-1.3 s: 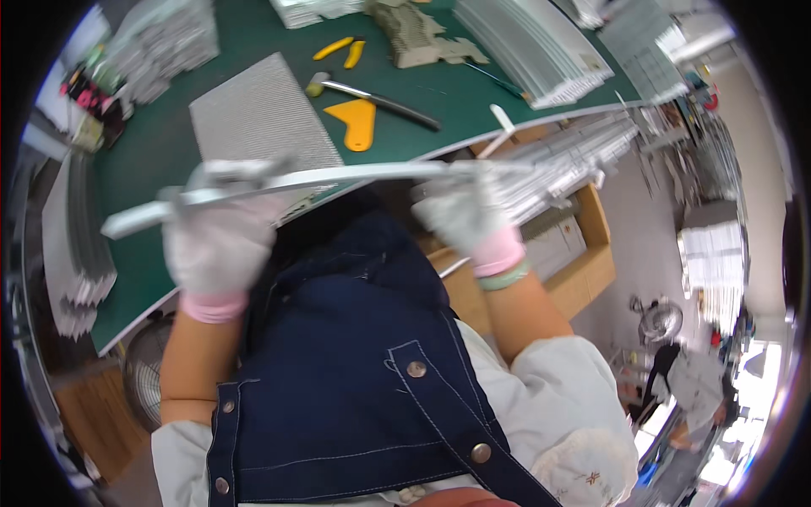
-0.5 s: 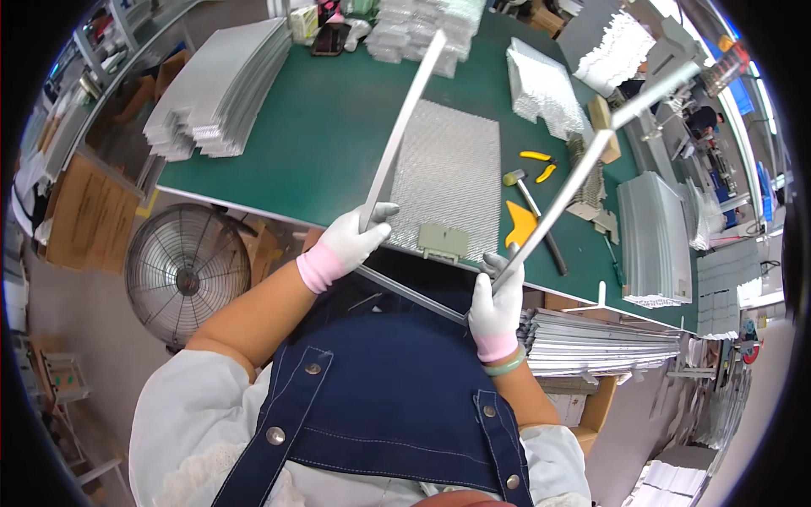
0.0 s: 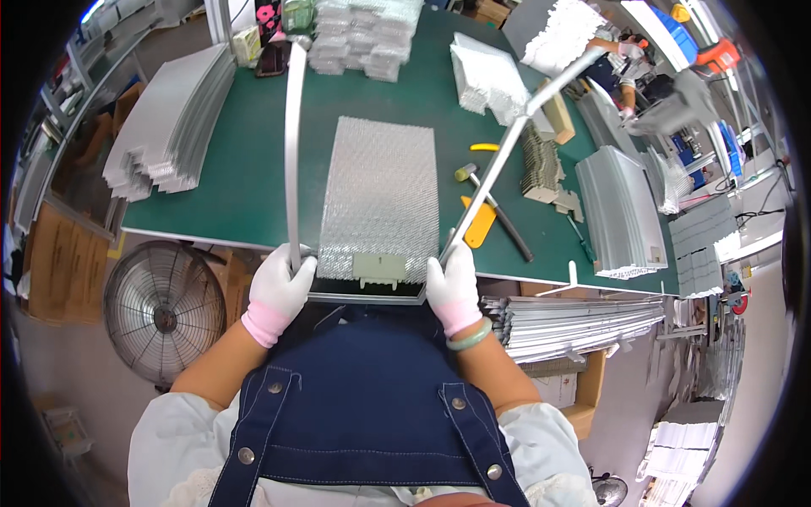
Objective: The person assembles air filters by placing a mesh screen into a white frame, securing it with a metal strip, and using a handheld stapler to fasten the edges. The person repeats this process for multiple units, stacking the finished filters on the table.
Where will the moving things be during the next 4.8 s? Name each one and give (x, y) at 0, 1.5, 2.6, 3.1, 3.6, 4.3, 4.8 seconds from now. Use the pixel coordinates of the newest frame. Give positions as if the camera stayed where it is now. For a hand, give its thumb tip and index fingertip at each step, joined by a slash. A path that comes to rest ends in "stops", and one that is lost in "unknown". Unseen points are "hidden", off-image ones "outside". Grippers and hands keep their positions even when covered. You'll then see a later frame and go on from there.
bent white metal frame strip: (487, 184) (446, 220) (448, 217) (447, 229) (438, 237) (429, 227) (431, 226)
silver mesh screen with gray latch: (380, 200) (380, 200) (366, 213) (369, 219) (371, 226) (362, 225) (362, 230)
left hand: (310, 259)/(306, 250) (320, 276)/(325, 273) (321, 268)/(321, 271) (299, 263)/(304, 254) (301, 254)/(309, 248) (311, 265)/(317, 257) (319, 271)/(328, 266)
right hand: (437, 259)/(448, 233) (432, 279)/(425, 278) (423, 270)/(422, 268) (407, 287)/(403, 296) (397, 304)/(393, 312) (401, 290)/(398, 298) (414, 287)/(409, 288)

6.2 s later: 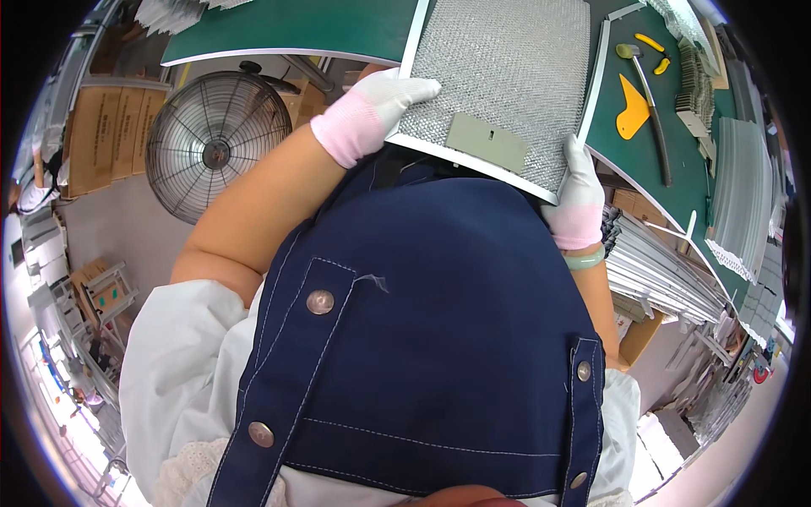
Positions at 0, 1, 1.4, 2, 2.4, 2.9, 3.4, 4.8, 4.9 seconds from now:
bent white metal frame strip: (592, 101) (624, 101) (628, 86) (647, 101) (636, 82) (657, 88) (679, 97) (627, 49) (641, 82)
silver mesh screen with gray latch: (501, 79) (515, 60) (509, 42) (519, 37) (502, 25) (512, 16) (538, 4) (539, 114) (561, 159)
left hand: (436, 83)/(448, 89) (441, 70)/(446, 53) (411, 89)/(419, 55) (409, 68)/(419, 54) (376, 94)/(385, 91) (394, 70)/(413, 27) (406, 23)/outside (318, 181)/(397, 132) (584, 68)/(641, 33)
right hand: (572, 142)/(555, 129) (568, 151)/(560, 133) (572, 143)/(568, 118) (579, 165)/(579, 133) (573, 155)/(572, 112) (575, 162)/(577, 112) (580, 168)/(583, 122) (672, 171)/(654, 143) (667, 163)/(652, 131)

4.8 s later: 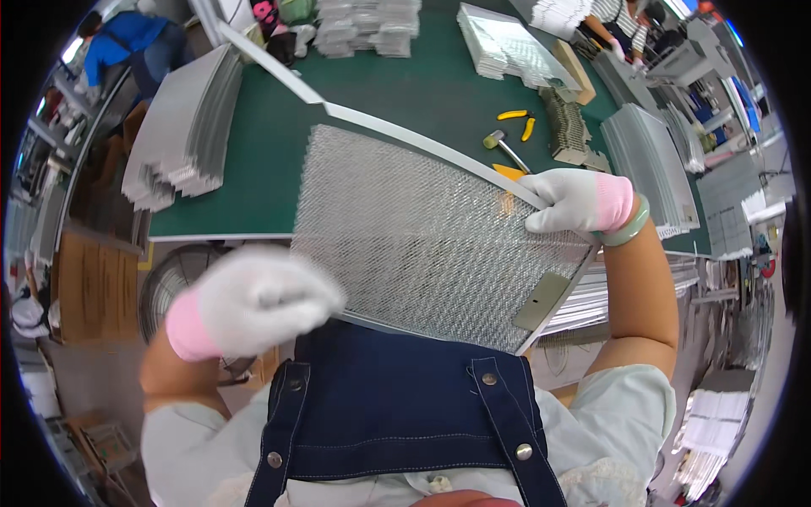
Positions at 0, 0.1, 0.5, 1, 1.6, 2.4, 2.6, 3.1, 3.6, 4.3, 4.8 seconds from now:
bent white metal frame strip: (466, 162) (481, 182) (476, 195) (484, 177) (464, 175) (428, 177) (426, 183) (423, 181) (420, 180) (402, 177) (377, 180)
silver mesh screen with gray latch: (424, 243) (447, 266) (396, 284) (407, 263) (406, 268) (400, 276) (395, 280) (404, 274) (403, 275) (392, 272) (388, 277)
left hand: (306, 330)/(337, 295) (412, 226)/(439, 179) (470, 209)/(461, 200) (470, 199)/(457, 185) (446, 202)/(434, 185) (427, 196)/(409, 192) (416, 205)/(400, 190) (406, 191)/(389, 185) (414, 195)/(398, 188) (365, 189)/(346, 178) (361, 196)/(354, 183)
right hand: (527, 227)/(513, 213) (517, 226)/(505, 209) (482, 208)/(484, 192) (498, 191)/(504, 185) (471, 182)/(472, 180) (438, 185)/(442, 188) (426, 192)/(449, 191) (431, 189)/(455, 190) (433, 191)/(441, 190) (417, 186)/(439, 181) (384, 185)/(401, 182)

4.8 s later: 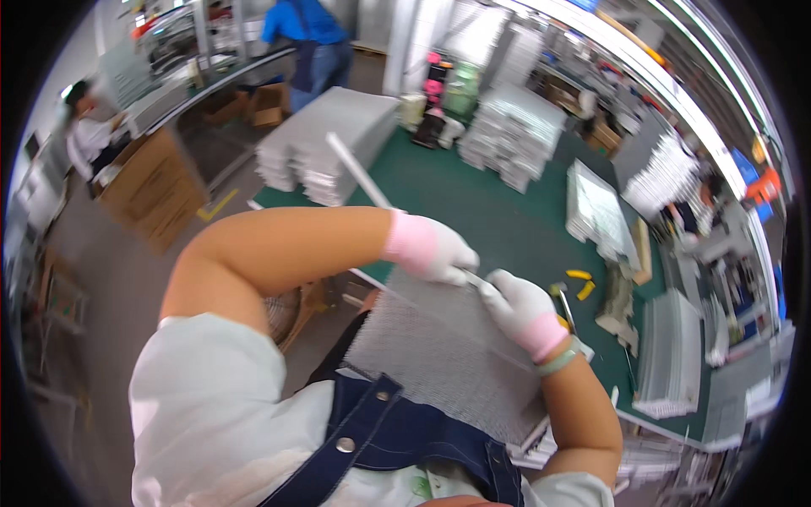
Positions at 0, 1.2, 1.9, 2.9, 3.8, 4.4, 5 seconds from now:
bent white metal frame strip: (476, 280) (469, 285) (501, 276) (633, 252) (414, 396) (402, 393) (400, 392)
silver mesh screen with gray latch: (446, 352) (446, 357) (449, 338) (538, 262) (439, 339) (426, 340) (430, 341)
left hand: (461, 286)/(458, 274) (456, 290)/(441, 274) (446, 273)/(451, 271) (482, 308)/(480, 314) (481, 291)/(488, 277) (474, 289)/(472, 277) (486, 301)/(482, 292)
right hand: (482, 287)/(491, 291) (471, 291)/(490, 304) (507, 286)/(518, 302) (622, 260)/(611, 269) (499, 293)/(511, 272) (509, 296)/(517, 289) (504, 299)/(512, 296)

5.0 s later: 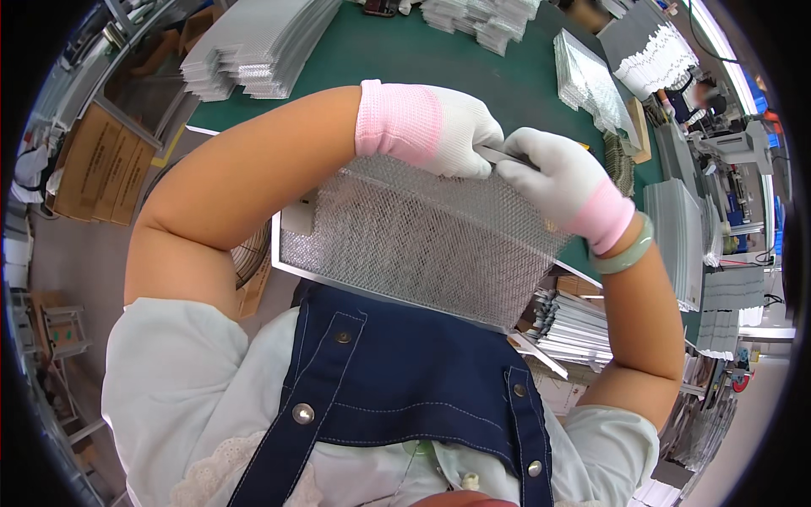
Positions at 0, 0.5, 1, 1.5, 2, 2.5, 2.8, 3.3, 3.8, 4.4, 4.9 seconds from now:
bent white metal frame strip: (393, 302) (391, 301) (393, 304) (392, 301) (394, 299) (541, 206) (597, 213) (557, 284) (606, 181) (620, 159) (611, 148)
silver mesh screen with gray latch: (418, 231) (413, 232) (411, 239) (412, 235) (414, 235) (493, 110) (567, 130) (473, 284) (566, 108) (558, 97) (556, 87)
left hand: (482, 172)/(475, 161) (494, 178)/(475, 166) (494, 191)/(491, 173) (487, 176)/(482, 167) (484, 187)/(476, 175) (444, 43)/(434, 33) (471, 150)/(478, 134) (430, 185)/(436, 174) (502, 97)/(513, 80) (549, 23)/(552, 14) (543, 19)/(539, 14)
right hand: (505, 168)/(515, 165) (509, 179)/(530, 177) (510, 187)/(524, 187) (510, 182)/(531, 181) (522, 203)/(528, 195) (550, 312)/(540, 252) (547, 194)/(556, 165) (512, 209)/(503, 193) (507, 200)/(513, 181) (515, 199)/(521, 170) (636, 104)/(653, 116)

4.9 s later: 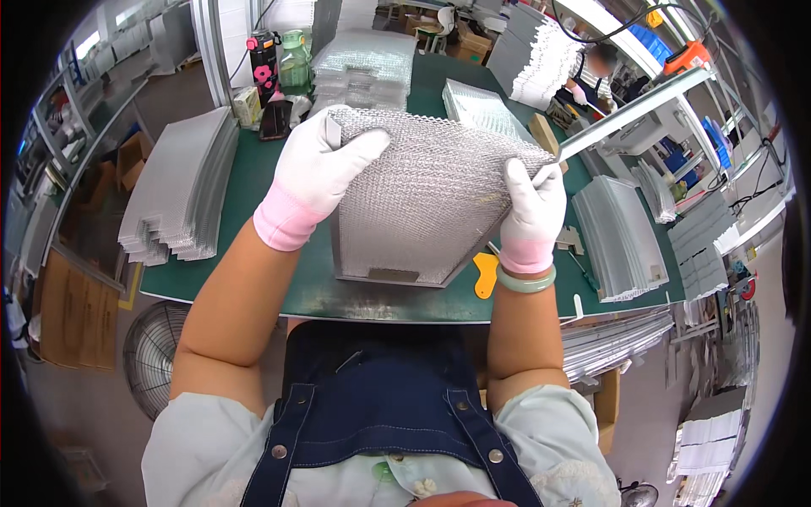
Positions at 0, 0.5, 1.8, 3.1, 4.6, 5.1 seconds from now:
bent white metal frame strip: (492, 231) (489, 233) (496, 320) (487, 324) (460, 250) (451, 288)
silver mesh screen with gray latch: (421, 196) (419, 196) (436, 284) (437, 291) (394, 254) (396, 289)
yellow plastic scraper: (485, 274) (485, 274) (485, 274) (485, 274) (485, 274) (485, 247)
left hand: (383, 137)/(382, 127) (378, 141)/(379, 125) (433, 213)/(428, 195) (434, 226)/(431, 189) (338, 151)/(329, 139) (352, 211)/(335, 194)
right hand: (510, 164)/(533, 164) (506, 171)/(506, 123) (506, 242)/(499, 216) (499, 235)/(498, 202) (491, 253)/(502, 269) (478, 267)/(481, 257)

